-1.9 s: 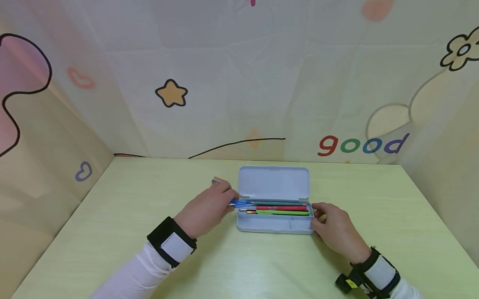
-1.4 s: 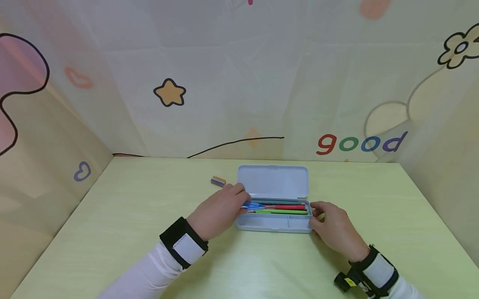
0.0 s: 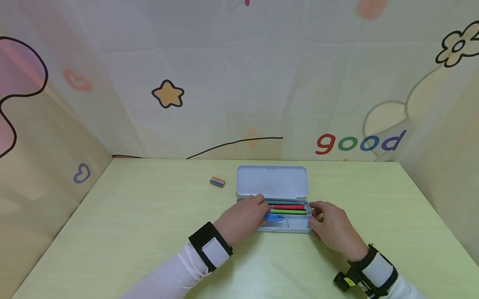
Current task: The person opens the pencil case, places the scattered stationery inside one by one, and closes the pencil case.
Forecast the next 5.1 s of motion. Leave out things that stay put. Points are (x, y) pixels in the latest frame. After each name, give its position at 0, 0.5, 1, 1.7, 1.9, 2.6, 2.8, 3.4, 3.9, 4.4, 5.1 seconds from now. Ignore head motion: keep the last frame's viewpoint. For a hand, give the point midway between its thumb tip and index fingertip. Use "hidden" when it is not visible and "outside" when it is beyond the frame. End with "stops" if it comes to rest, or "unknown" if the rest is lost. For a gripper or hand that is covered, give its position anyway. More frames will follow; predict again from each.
left hand: (269, 214) (270, 215) (271, 216) (272, 217) (271, 217) (269, 216) (269, 216) (259, 207) (235, 188) (227, 179) (225, 179)

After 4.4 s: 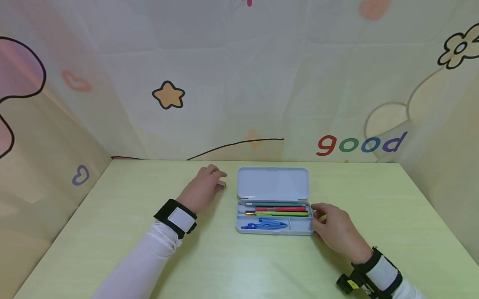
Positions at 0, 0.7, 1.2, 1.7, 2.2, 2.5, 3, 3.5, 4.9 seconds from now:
orange and blue eraser: (221, 184) (219, 184) (220, 185) (220, 186) (219, 187) (220, 189) (226, 192) (236, 195) (268, 208)
left hand: (228, 180) (226, 181) (226, 182) (225, 184) (223, 185) (224, 187) (230, 191) (239, 195) (270, 207)

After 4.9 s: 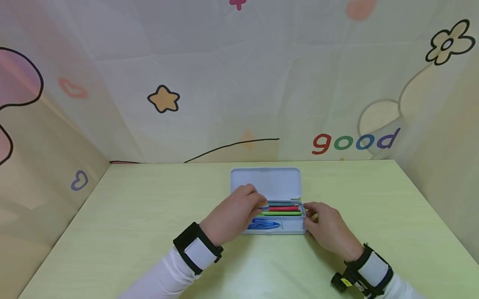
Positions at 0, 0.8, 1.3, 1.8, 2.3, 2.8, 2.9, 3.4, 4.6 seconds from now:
orange and blue eraser: (263, 206) (276, 212) (282, 214) (288, 214) (291, 217) (294, 219) (293, 219) (295, 221) (298, 225)
left hand: (265, 205) (278, 209) (283, 212) (288, 214) (291, 214) (293, 215) (293, 215) (295, 217) (296, 220)

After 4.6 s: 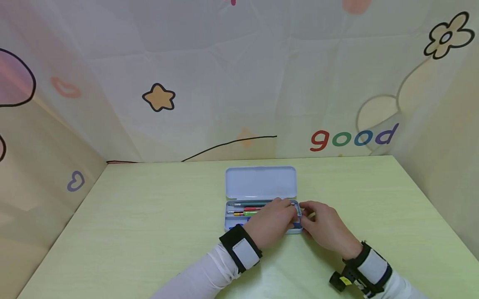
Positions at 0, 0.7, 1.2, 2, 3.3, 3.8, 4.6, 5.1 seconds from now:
left hand: (294, 218) (294, 219) (292, 218) (291, 218) (245, 190) (225, 180) (226, 170) (230, 174)
right hand: (297, 208) (297, 208) (297, 208) (297, 208) (302, 196) (304, 188) (295, 170) (294, 172)

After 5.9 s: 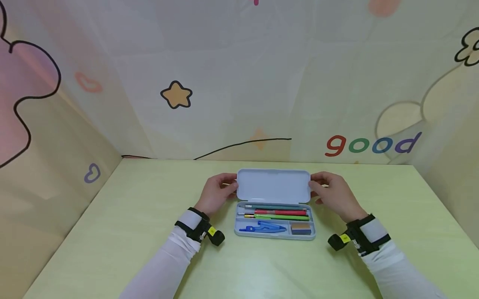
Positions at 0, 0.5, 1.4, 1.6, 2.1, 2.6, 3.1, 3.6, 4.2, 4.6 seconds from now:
light blue pencil case: (275, 204) (275, 204) (275, 208) (274, 207) (275, 205) (275, 208) (275, 212) stops
left hand: (242, 179) (242, 177) (242, 177) (241, 177) (241, 178) (245, 180) (245, 185) (246, 192) (248, 200) (250, 202)
right hand: (307, 178) (309, 177) (309, 179) (309, 180) (309, 182) (307, 188) (303, 191) (304, 197) (303, 206) (300, 205)

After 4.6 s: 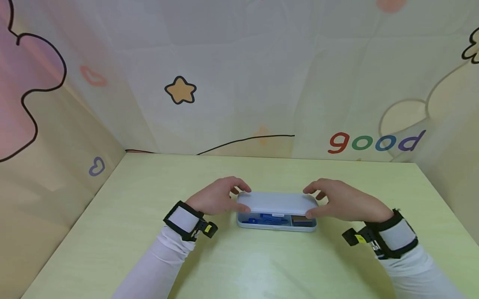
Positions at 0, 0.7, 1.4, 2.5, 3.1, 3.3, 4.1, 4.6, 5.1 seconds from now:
left hand: (253, 198) (252, 203) (252, 205) (253, 207) (253, 208) (254, 207) (253, 206) (253, 206) (254, 201)

